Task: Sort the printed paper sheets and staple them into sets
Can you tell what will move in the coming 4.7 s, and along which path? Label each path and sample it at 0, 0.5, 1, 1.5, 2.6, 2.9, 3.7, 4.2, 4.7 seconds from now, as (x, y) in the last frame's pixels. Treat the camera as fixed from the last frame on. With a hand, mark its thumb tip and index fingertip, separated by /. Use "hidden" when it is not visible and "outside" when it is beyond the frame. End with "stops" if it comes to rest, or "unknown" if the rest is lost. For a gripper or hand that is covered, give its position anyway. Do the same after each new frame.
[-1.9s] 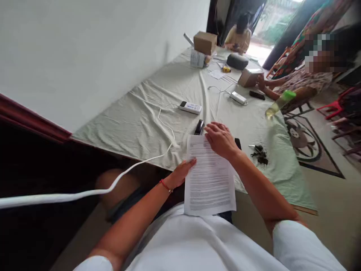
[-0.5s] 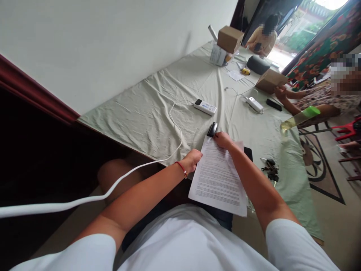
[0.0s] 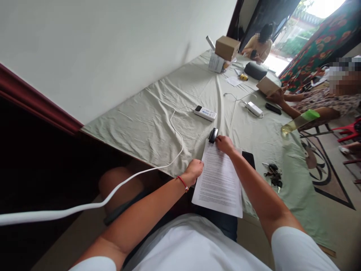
stack of printed paper sheets: (219, 178) (220, 179) (220, 177) (209, 189) (210, 150) (218, 144) (215, 147) stops
left hand: (207, 165)/(206, 169) (206, 165)/(207, 168) (209, 165)/(209, 170) (201, 176)/(198, 183) (197, 154)/(196, 153) (199, 154)/(199, 154) (198, 155)/(199, 156) stops
right hand: (217, 138)/(215, 141) (208, 128)/(209, 124) (209, 131)/(207, 127) (220, 147)/(217, 145) (222, 154)/(220, 153) (228, 153)/(226, 151) (240, 163)/(257, 160) (240, 163)/(254, 165) (257, 176)/(265, 175)

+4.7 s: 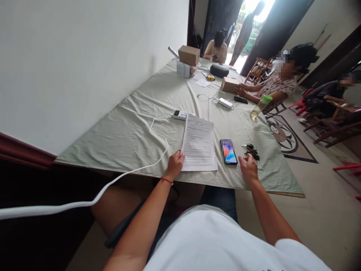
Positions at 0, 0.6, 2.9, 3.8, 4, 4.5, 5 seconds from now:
stack of printed paper sheets: (199, 144) (200, 143) hidden (199, 152) stops
right hand: (238, 156)/(245, 154) (239, 157)/(236, 156) (227, 204)/(223, 205) (222, 193)/(222, 193) (220, 194)/(221, 192) (226, 199)/(223, 201) (226, 200)/(229, 204)

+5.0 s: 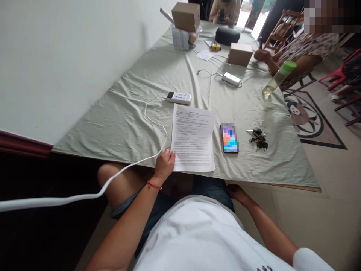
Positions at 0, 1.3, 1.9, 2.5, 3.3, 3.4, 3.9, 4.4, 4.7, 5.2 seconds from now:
stack of printed paper sheets: (193, 139) (193, 138) (192, 138) (192, 139) (192, 140) (192, 140) (192, 140) (192, 140) (192, 140) (190, 151)
left hand: (173, 152)/(173, 155) (173, 152)/(173, 154) (173, 151)/(173, 154) (173, 151)/(173, 154) (173, 151)/(174, 152) (173, 151)/(174, 152) (172, 151)/(174, 152) (173, 151)/(174, 152) (173, 151)/(174, 153) (174, 163)/(172, 159)
right hand: (225, 189)/(228, 193) (230, 180)/(225, 180) (229, 143)/(227, 139) (241, 140)/(237, 141) (229, 143)/(227, 140) (227, 144)/(225, 141) (226, 144)/(224, 142) (227, 144)/(225, 142) (227, 143)/(225, 142) (251, 141)/(243, 140)

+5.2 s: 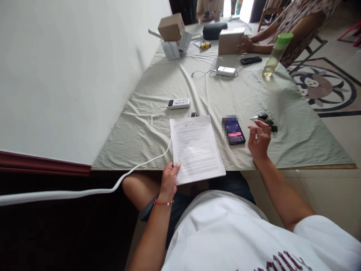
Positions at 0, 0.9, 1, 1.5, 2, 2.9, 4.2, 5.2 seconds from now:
stack of printed paper sheets: (196, 149) (210, 172) (211, 172) (214, 169) (214, 169) (214, 166) (214, 168) (216, 165)
left hand: (183, 163)/(182, 160) (189, 182)/(195, 181) (189, 183)/(194, 182) (186, 180)/(189, 179) (187, 184)/(186, 183) (182, 181)/(185, 181) (181, 179)/(186, 180) (179, 177)/(174, 175)
right hand: (254, 128)/(247, 128) (223, 166)/(221, 163) (225, 165)/(222, 162) (230, 162)/(229, 163) (229, 160)/(229, 162) (227, 160)/(226, 156) (226, 161)/(224, 158) (230, 157)/(228, 157)

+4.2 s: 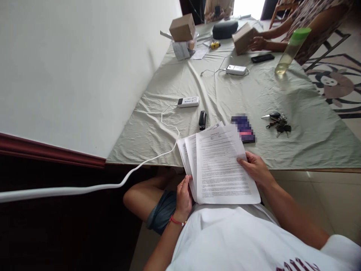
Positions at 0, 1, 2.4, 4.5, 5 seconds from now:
stack of printed paper sheets: (222, 166) (225, 163) (217, 151) (203, 127) (209, 124)
left hand: (190, 175)/(194, 177) (187, 173)/(183, 172) (206, 168)/(206, 160) (189, 128)/(187, 125) (187, 131)/(189, 131)
right hand: (236, 159)/(233, 157) (240, 155)/(238, 155) (228, 153)/(227, 152) (216, 128)/(216, 122) (213, 129)/(213, 125)

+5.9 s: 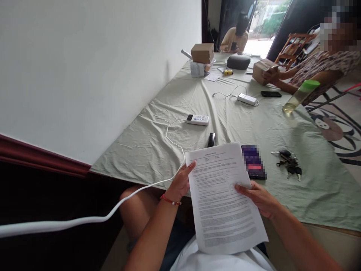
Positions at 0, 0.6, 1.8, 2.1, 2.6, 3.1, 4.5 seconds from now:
stack of printed paper sheets: (224, 197) (227, 195) (228, 188) (228, 190) (225, 190) (224, 190) (226, 185)
left hand: (197, 161)/(202, 159) (199, 151)/(200, 160) (206, 160)/(208, 160) (208, 160)/(210, 161) (207, 162)/(209, 160) (206, 160)/(206, 158) (204, 149)/(204, 154)
right hand: (235, 186)/(231, 186) (238, 179)/(235, 182) (246, 178)/(239, 173) (236, 152)/(230, 144) (214, 153)/(212, 156) (209, 154)/(205, 157) (217, 147)/(217, 153)

